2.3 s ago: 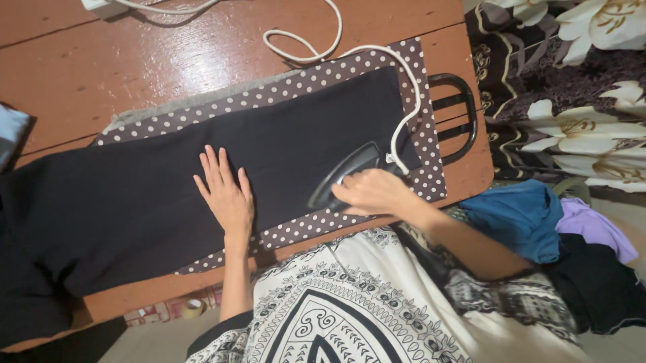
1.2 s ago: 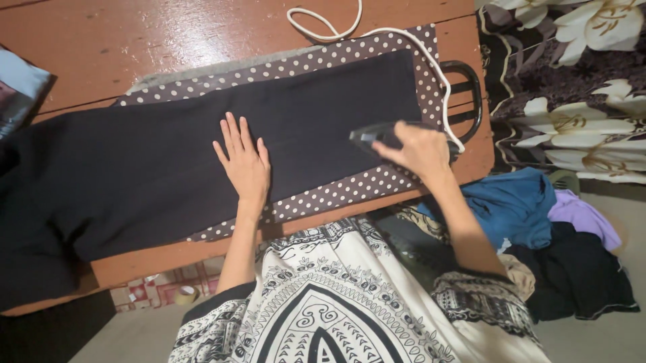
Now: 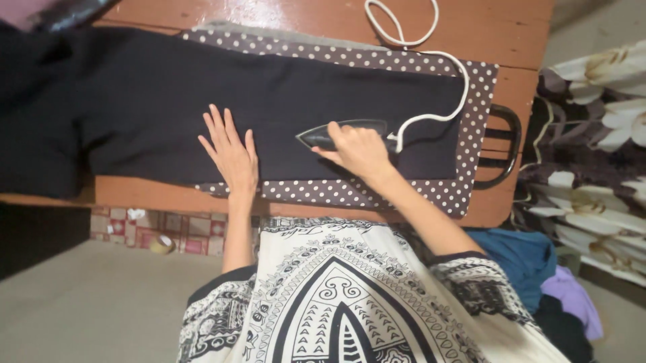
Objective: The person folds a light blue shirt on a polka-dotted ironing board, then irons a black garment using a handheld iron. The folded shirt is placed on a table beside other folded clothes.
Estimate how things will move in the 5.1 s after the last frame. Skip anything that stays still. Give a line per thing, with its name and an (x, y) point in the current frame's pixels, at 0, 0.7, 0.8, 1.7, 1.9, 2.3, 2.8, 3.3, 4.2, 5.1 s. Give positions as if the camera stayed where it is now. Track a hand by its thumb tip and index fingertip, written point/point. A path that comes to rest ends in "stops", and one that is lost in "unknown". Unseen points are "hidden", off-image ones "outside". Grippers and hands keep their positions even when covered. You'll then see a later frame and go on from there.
black electric iron with white cord: (345, 137) (322, 162) (325, 157) (425, 12) outside outside outside stops
black trousers: (207, 116) (207, 116) (207, 116) (207, 116) (207, 116) (207, 116) (207, 116) (194, 108) (214, 104) (230, 118)
left hand: (251, 131)/(227, 109) (236, 140)/(214, 123) (217, 153)/(207, 149) (249, 168)/(245, 173) (253, 169)/(248, 172) (247, 165)/(243, 169) (236, 167)/(230, 172) (144, 161)/(150, 166) (185, 170)/(169, 170) (344, 135)/(327, 103)
right hand: (314, 151)/(338, 136) (302, 188)/(317, 167) (301, 178)/(320, 161) (443, 2)/(453, 7) outside outside (430, 71)/(468, 46) (381, 168)/(385, 159) (445, 160)/(443, 153) (424, 112)/(457, 79)

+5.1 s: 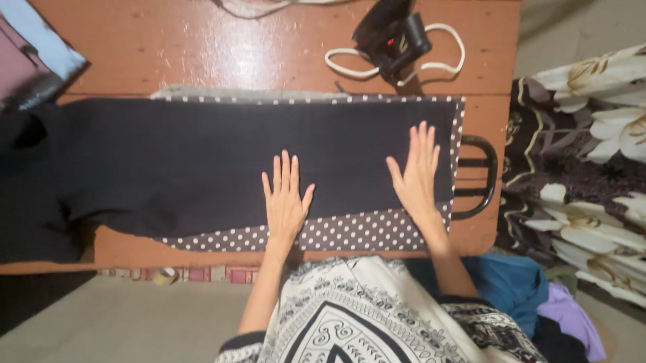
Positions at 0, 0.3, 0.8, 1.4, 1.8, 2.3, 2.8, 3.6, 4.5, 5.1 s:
black electric iron with white cord: (392, 40) (390, 33) (346, 168) (365, 192) (403, 199) (401, 205) (327, 213) (367, 213) (313, 207) (345, 199)
left hand: (313, 185)/(293, 157) (309, 185)/(290, 157) (259, 181)/(264, 169) (247, 186)/(228, 165) (248, 186)/(228, 164) (247, 184)/(228, 163) (244, 183)/(229, 161) (239, 185)/(224, 164) (234, 190)/(218, 172) (240, 189)/(217, 170)
right hand: (388, 158)/(415, 127) (381, 66)/(405, 46) (340, 201)/(351, 175) (342, 201)/(365, 195) (388, 203)/(414, 204) (383, 218)/(409, 211) (309, 242)/(321, 218) (350, 230)/(373, 217) (303, 236)/(316, 212) (323, 207)/(350, 197)

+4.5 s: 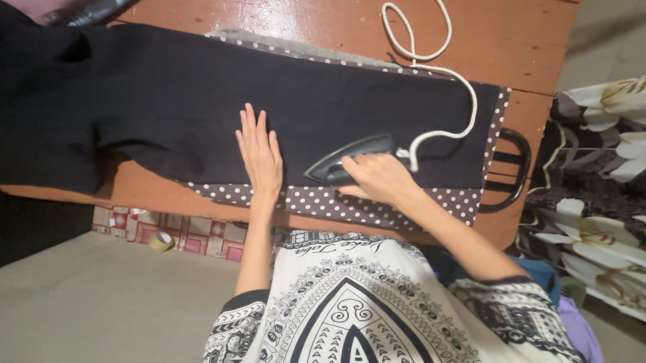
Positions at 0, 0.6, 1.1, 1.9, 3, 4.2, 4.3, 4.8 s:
black electric iron with white cord: (353, 161) (385, 158) (440, 169) (439, 158) (394, 95) (359, 79) (357, 72) (355, 60)
left hand: (273, 135)/(261, 113) (279, 136)/(260, 110) (279, 134)/(261, 107) (368, 212)/(387, 186) (368, 214)/(389, 186) (371, 208)/(391, 180) stops
right hand: (338, 188)/(355, 166) (362, 163)/(390, 158) (425, 163)/(455, 172) (424, 164)/(450, 160) (373, 98)/(403, 91) (343, 100)/(362, 71) (334, 76)/(363, 57) (330, 52)/(362, 45)

